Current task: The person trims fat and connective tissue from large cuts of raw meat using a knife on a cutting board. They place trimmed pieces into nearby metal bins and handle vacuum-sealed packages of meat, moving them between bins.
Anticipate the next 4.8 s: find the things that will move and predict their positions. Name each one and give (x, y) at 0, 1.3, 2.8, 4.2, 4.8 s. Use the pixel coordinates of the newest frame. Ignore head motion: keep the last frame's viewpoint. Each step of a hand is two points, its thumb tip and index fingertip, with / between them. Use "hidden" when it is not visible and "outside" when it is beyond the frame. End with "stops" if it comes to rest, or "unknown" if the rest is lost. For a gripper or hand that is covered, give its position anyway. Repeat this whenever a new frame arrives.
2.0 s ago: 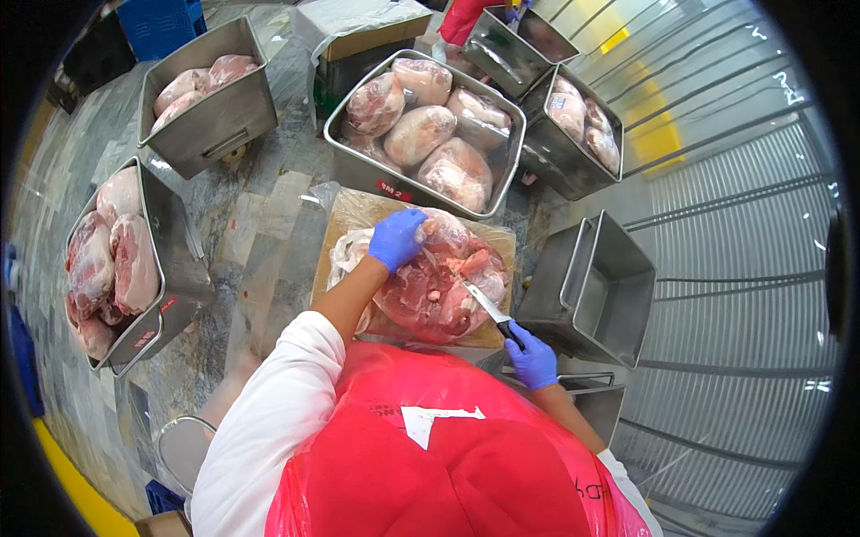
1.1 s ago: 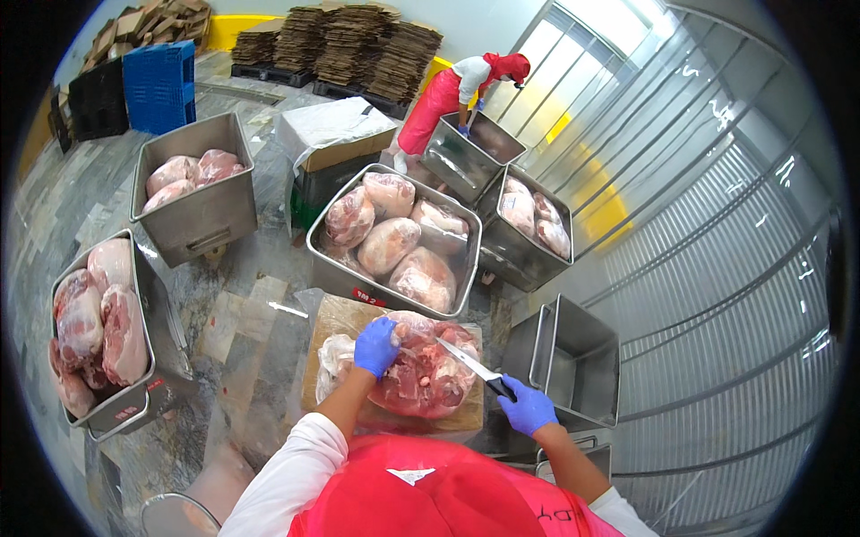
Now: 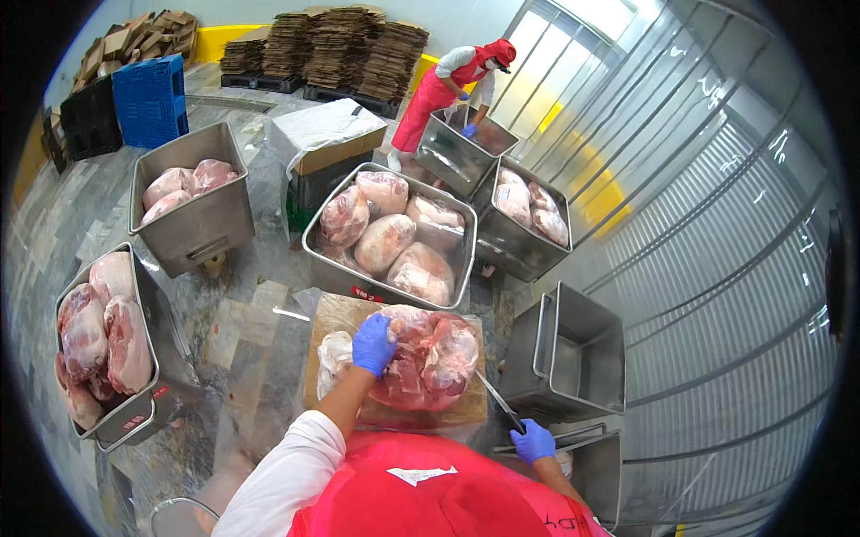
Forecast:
black-handled knife: (500, 400) (504, 399) (474, 370) (467, 332) (480, 375)
right hand: (513, 432)/(522, 425) (516, 427)/(522, 422) (497, 394)/(500, 377) (499, 335)/(496, 330) (503, 402)/(500, 377)

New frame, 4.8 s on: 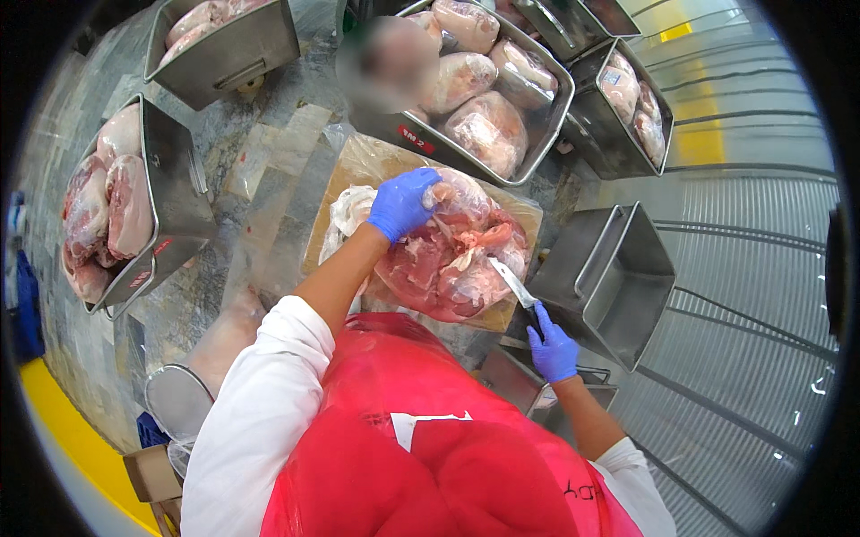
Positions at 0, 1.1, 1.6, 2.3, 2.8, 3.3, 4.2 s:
black-handled knife: (519, 289) (496, 301) (493, 297) (502, 275) (485, 289) (503, 267) (500, 298)
left hand: (439, 196)/(438, 179) (425, 232)/(415, 211) (433, 249)/(423, 223) (423, 247)/(408, 226) (432, 228)/(423, 191) (424, 209)/(425, 185) (416, 214)/(406, 199)
right hand: (530, 331)/(540, 302) (513, 350)/(519, 321) (496, 338)/(504, 317) (522, 310)/(517, 294) (494, 335)/(503, 312) (522, 304)/(525, 281) (502, 342)/(513, 317)

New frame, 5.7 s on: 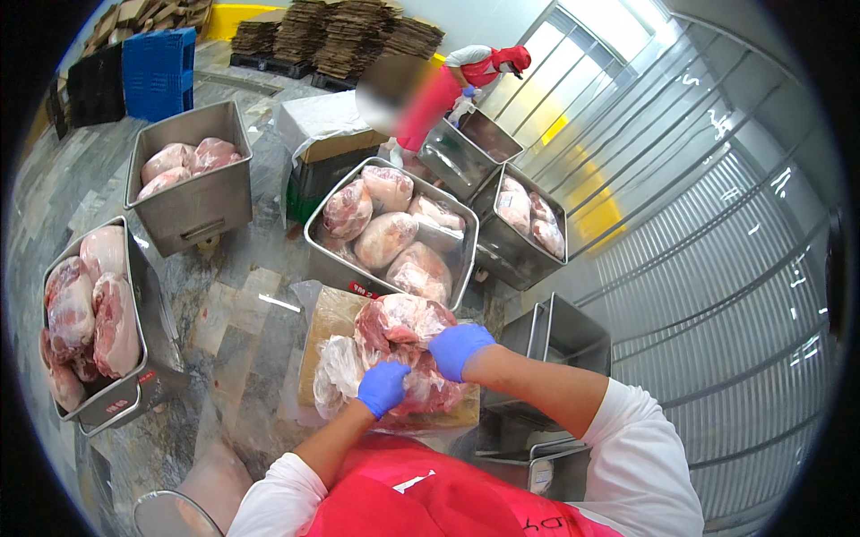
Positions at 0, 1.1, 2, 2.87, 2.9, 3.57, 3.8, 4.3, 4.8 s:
black-handled knife: hidden (482, 392) (503, 362) (471, 390) (470, 390) (470, 379) (458, 371) (478, 368) (492, 377)
left hand: (408, 383)/(407, 372) (398, 338)/(382, 320) (252, 37)/(338, 22) (400, 337)/(390, 323) (407, 339)/(396, 323) (389, 141)/(390, 126) unknown
right hand: (442, 362)/(443, 357) (488, 403)/(487, 386) (509, 391)/(508, 381) (475, 412)/(476, 407) (474, 415)/(475, 411) (474, 409)/(477, 409) (464, 399)/(466, 398) (478, 392)/(479, 392) (491, 405)/(492, 405)

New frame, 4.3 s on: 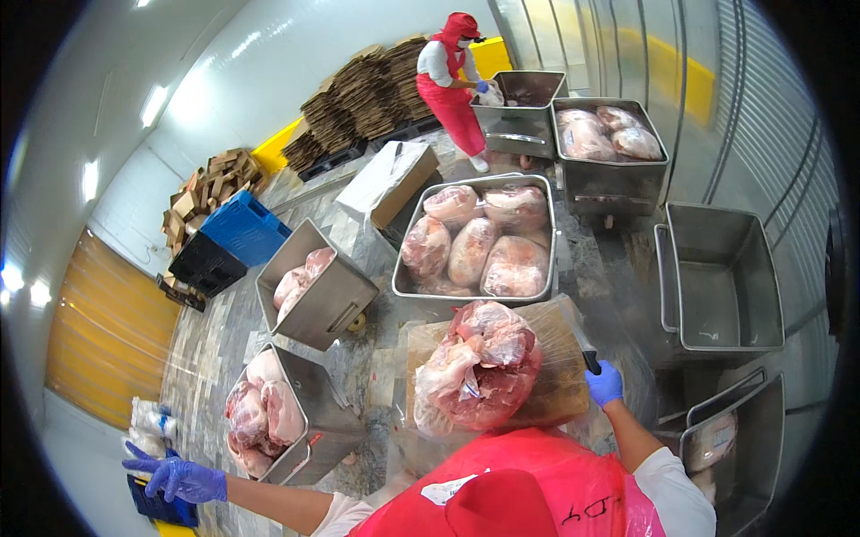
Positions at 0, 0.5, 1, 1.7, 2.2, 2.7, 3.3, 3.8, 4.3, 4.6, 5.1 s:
black-handled knife: (585, 344) (600, 350) (606, 356) (612, 342) (552, 317) (545, 384) (479, 349) (474, 331) (509, 358) (510, 364) (509, 376)
large cut of raw meat: (481, 367) (481, 367) (481, 367) (481, 367) (485, 363) (496, 360) (490, 359) (502, 359) (505, 356) (498, 355) (487, 355)
left hand: (160, 441)/(143, 401) (175, 430)/(161, 393) (150, 434)/(121, 402) (225, 435)/(228, 437) (464, 373)/(442, 352) (441, 352)/(429, 346) (441, 354)/(435, 346) (450, 346)/(438, 341) (449, 347)/(438, 345) (430, 350)/(422, 347) (445, 375)/(445, 364)
right hand: (589, 372)/(595, 370) (602, 384)/(609, 383) (610, 389)/(618, 383) (626, 378)/(635, 372) (578, 349)/(585, 332) (574, 418)/(577, 393) (495, 359)/(500, 350) (487, 326)/(494, 324) (528, 373)/(530, 358) (532, 383)/(532, 368) (532, 398)/(531, 380)

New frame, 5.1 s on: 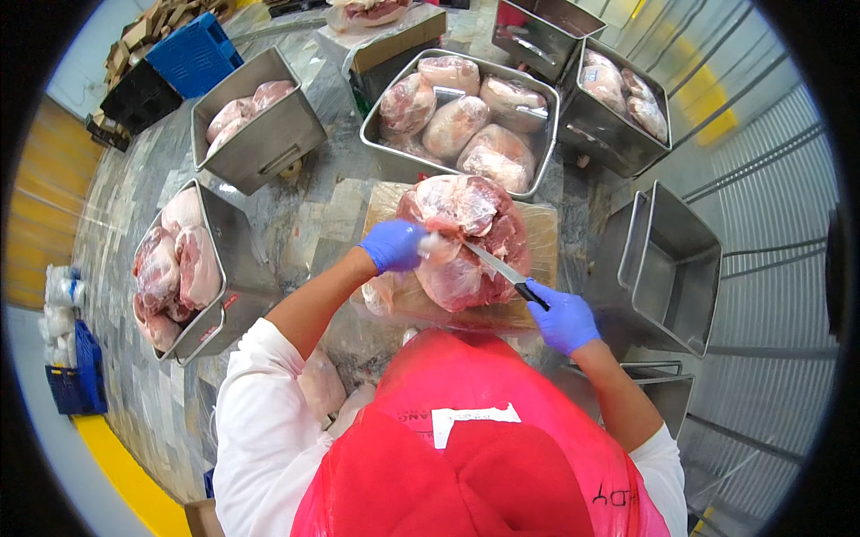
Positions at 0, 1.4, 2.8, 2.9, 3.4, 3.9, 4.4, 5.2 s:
black-handled knife: (507, 273) (499, 276) (501, 273) (498, 274) (498, 275) (512, 248) (511, 253) (509, 246)
large cut of raw meat: (465, 240) (477, 251) (476, 253) (474, 251) (460, 240) (464, 236) (473, 261) (466, 240)
left hand: (420, 251)/(421, 238) (421, 201)/(416, 201) (416, 201)/(405, 206) (416, 200)/(403, 205) (410, 193)/(400, 196) (412, 194)/(403, 195) (408, 207)/(397, 211) (406, 202)/(395, 202)
right hand: (530, 304)/(528, 284) (517, 313)/(517, 288) (518, 306)/(516, 284) (516, 311)/(515, 287) (513, 309)/(512, 286) (536, 267)/(532, 256) (530, 282)/(524, 261) (536, 265)/(532, 256)

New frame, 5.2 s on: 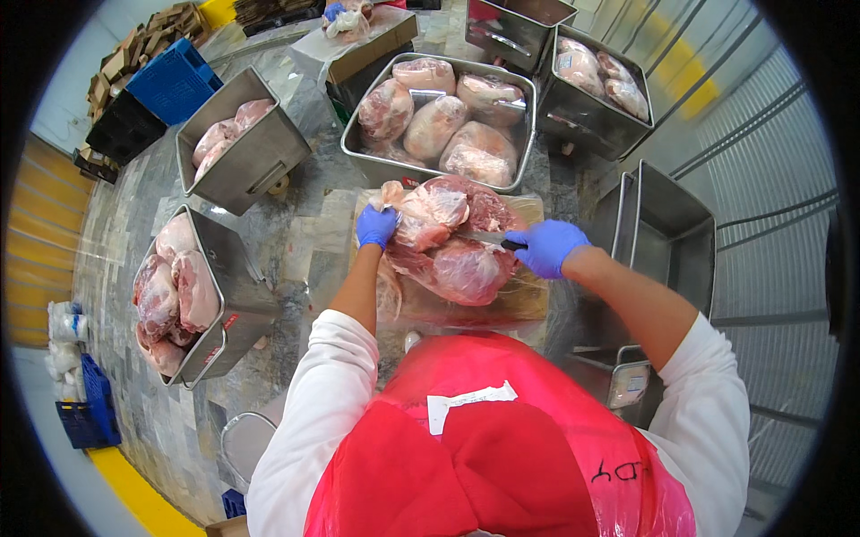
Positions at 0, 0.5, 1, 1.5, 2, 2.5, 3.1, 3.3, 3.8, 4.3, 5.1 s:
black-handled knife: (492, 239) (493, 246) (489, 267) (483, 262) (481, 264) (490, 260) (484, 261) (490, 262) (484, 256) (489, 263) (479, 258)
left hand: (389, 208)/(378, 210) (390, 214)/(381, 216) (380, 212)/(371, 212) (374, 195)/(369, 190) (415, 214)/(414, 223) (409, 233)/(404, 240) (409, 245)/(412, 245) (408, 246)/(410, 245) (391, 223)/(397, 225) (374, 247)/(379, 247) (395, 253)/(397, 252)
right hand: (521, 255)/(517, 246) (518, 266)/(512, 252) (510, 297)/(505, 274) (501, 295)/(498, 271) (496, 296)/(493, 274) (509, 290)/(500, 267) (500, 295)/(496, 269) (511, 290)/(504, 267) (502, 289)/(500, 264) (517, 290)/(508, 267) (502, 284)/(496, 263)

